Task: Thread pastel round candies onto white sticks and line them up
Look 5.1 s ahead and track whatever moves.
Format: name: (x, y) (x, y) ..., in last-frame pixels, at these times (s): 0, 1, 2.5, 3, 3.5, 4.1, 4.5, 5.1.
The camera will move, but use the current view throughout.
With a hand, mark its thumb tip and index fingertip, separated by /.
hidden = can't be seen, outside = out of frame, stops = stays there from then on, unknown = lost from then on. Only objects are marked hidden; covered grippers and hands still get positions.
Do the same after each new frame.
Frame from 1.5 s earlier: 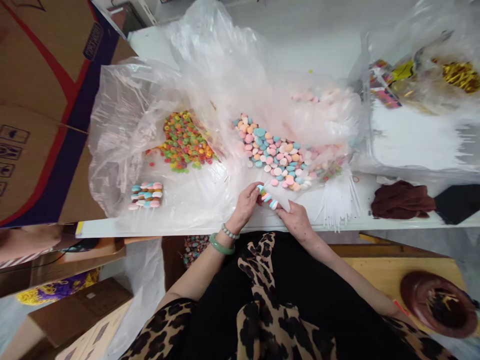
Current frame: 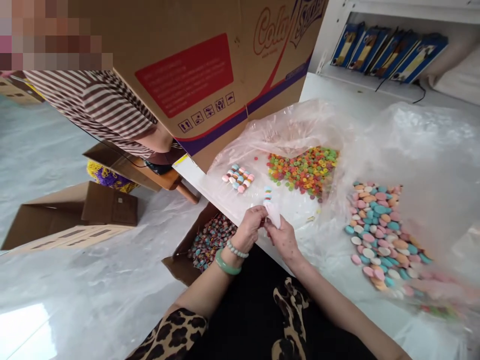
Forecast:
bundle of white sticks: (274, 215) (306, 236) (396, 294) (376, 287) (381, 289) (403, 300) (398, 301) (372, 289)
blue and white candy skewer: (268, 196) (251, 189) stops
left hand: (273, 210)/(270, 214) (304, 235)/(302, 236) (328, 247)/(331, 249) (330, 258)/(329, 259) (356, 256)/(350, 251) (345, 260)/(351, 258) (353, 260)/(357, 259) (363, 255)/(359, 253)
right hand: (268, 223)/(265, 217) (297, 247)/(294, 247) (375, 294)/(373, 291) (359, 286)/(359, 287) (362, 286)/(362, 287) (381, 294)/(375, 288) (379, 296)/(373, 291) (361, 289)/(355, 282)

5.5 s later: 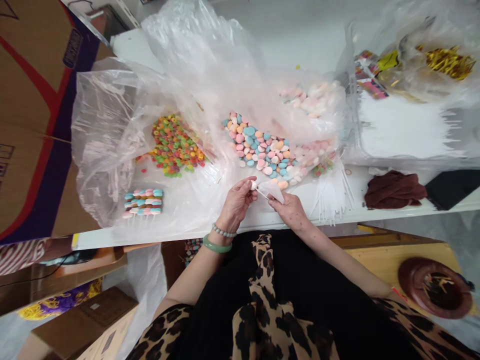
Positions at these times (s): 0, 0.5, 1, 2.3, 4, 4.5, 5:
bundle of white sticks: (276, 194) (273, 191) (287, 188) (281, 189) (281, 187) (280, 187) (276, 192)
pink, white and peach candy skewer: (261, 193) (264, 196) (275, 190) (268, 192) (268, 192) (268, 192) (264, 198)
white round candy: (254, 185) (265, 187) (274, 189) (266, 191) (266, 191) (265, 191) (262, 198)
left hand: (253, 181)/(256, 179) (260, 187)/(264, 188) (243, 185)/(245, 182) (213, 185)/(217, 184) (210, 175)/(214, 174) (198, 179)/(201, 181) (192, 180)/(192, 184)
right hand: (270, 201)/(266, 198) (269, 199)/(267, 200) (277, 195)/(277, 196) (268, 198)/(274, 197) (267, 197)/(276, 197) (267, 197)/(275, 196) (262, 204)/(267, 203)

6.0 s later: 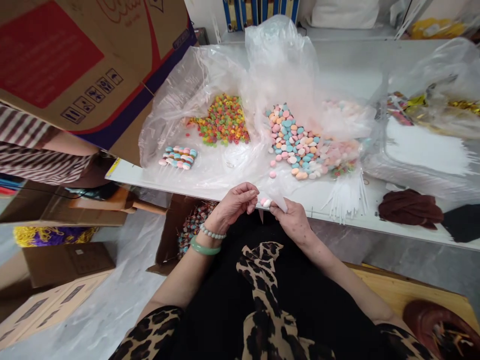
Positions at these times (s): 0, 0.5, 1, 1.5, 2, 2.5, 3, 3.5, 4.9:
bundle of white sticks: (279, 200) (285, 194) (293, 186) (306, 182) (309, 184) (309, 184) (311, 184) (329, 190) (294, 189)
pink, white and peach candy skewer: (265, 203) (272, 196) (282, 188) (291, 182) (294, 184) (294, 183) (295, 182) (314, 179) (282, 185)
white round candy: (263, 202) (271, 195) (281, 188) (290, 182) (293, 184) (293, 182) (294, 182) (314, 179) (281, 185)
peach round candy: hidden hidden hidden (295, 170) (295, 170) (295, 170) (295, 170) hidden (274, 170)
left hand: (257, 192)/(257, 194) (269, 188)/(271, 189) (282, 179)/(279, 188) (274, 166)/(276, 166) (270, 166)/(272, 164) (277, 173)/(275, 175) (275, 166)/(276, 163) (298, 171)/(299, 172) (274, 166)/(277, 165)
right hand: (271, 207)/(272, 214) (276, 200)/(273, 202) (285, 191)/(283, 194) (293, 186)/(292, 188) (296, 189)/(295, 190) (296, 190)/(295, 190) (297, 188)/(297, 190) (312, 185)/(313, 188) (287, 191)/(280, 188)

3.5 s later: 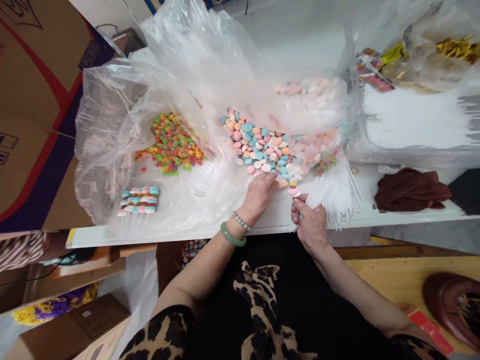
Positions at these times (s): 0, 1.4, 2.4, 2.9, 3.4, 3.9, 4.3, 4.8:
bundle of white sticks: (313, 200) (273, 211) (264, 202) (285, 198) (290, 195) stops
pink, white and peach candy skewer: (294, 190) (258, 210) (257, 204) (267, 198) stops
white round candy: (294, 190) (257, 210) hidden hidden hidden hidden hidden hidden
peach round candy: hidden (243, 195) (257, 195) (264, 195) stops
left hand: (274, 183)/(276, 182) (241, 193)/(246, 187) (254, 197)/(261, 200) (239, 193)/(241, 188) (243, 187)/(243, 188) (195, 173)/(199, 171) (193, 166)/(189, 164) (206, 177)/(212, 176)
right hand: (293, 200)/(296, 200) (265, 217)/(257, 215) (260, 208)/(257, 212) (271, 207)/(272, 206) (275, 204)/(277, 204) (271, 205)/(277, 204) stops

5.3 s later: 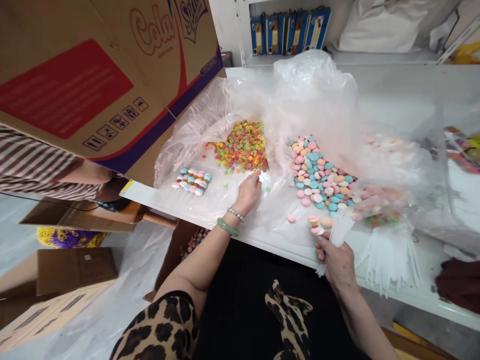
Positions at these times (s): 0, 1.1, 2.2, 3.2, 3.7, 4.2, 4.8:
bundle of white sticks: (339, 232) (307, 233) (315, 240) (348, 235) stops
pink, white and peach candy skewer: (316, 226) (290, 230) (303, 237) (330, 229) stops
peach round candy: (313, 221) (286, 224) (297, 233) (324, 224) stops
left hand: (256, 184)/(259, 184) (281, 213)/(284, 214) (299, 223)/(295, 233) (298, 213)/(296, 216) (309, 203)/(307, 205) (301, 222)/(304, 220) (299, 224)/(305, 218)
right hand: (315, 232)/(320, 236) (298, 240)/(293, 238) (309, 246)/(301, 246) (329, 241)/(326, 238) stops

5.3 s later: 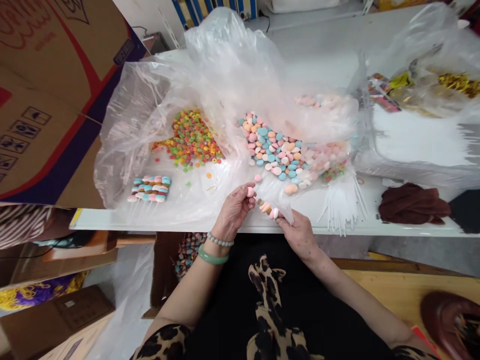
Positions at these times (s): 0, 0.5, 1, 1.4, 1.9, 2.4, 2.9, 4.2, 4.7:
bundle of white sticks: (285, 210) (281, 209) (283, 205) (268, 189) (192, 206) (212, 205) (219, 207) (297, 191) (303, 192)
pink, white and peach candy skewer: (269, 209) (266, 208) (269, 206) (250, 191) (176, 190) (170, 190) stops
peach round candy: (265, 207) (264, 206) (264, 204) (222, 199) (166, 191) hidden hidden hidden hidden
pink round candy: (251, 192) (258, 201) (226, 195) (202, 189) (173, 183) stops
green gummy candy: hidden hidden hidden hidden (227, 175) (227, 175) (227, 175) hidden (265, 177)
left hand: (250, 186)/(254, 186) (255, 192)/(259, 191) (260, 193)/(263, 193) (238, 193)/(232, 175) (177, 199)/(187, 204) (183, 204)/(190, 208) (202, 203)/(204, 218) (196, 173)/(191, 174) (275, 175)/(270, 170)
right hand: (277, 217)/(271, 218) (275, 216)/(269, 217) (273, 214)/(271, 215) (249, 203)/(251, 200) (185, 218)/(187, 214) (203, 220)/(205, 220) (208, 218)/(215, 224) (284, 201)/(284, 201) (290, 200)/(288, 200)

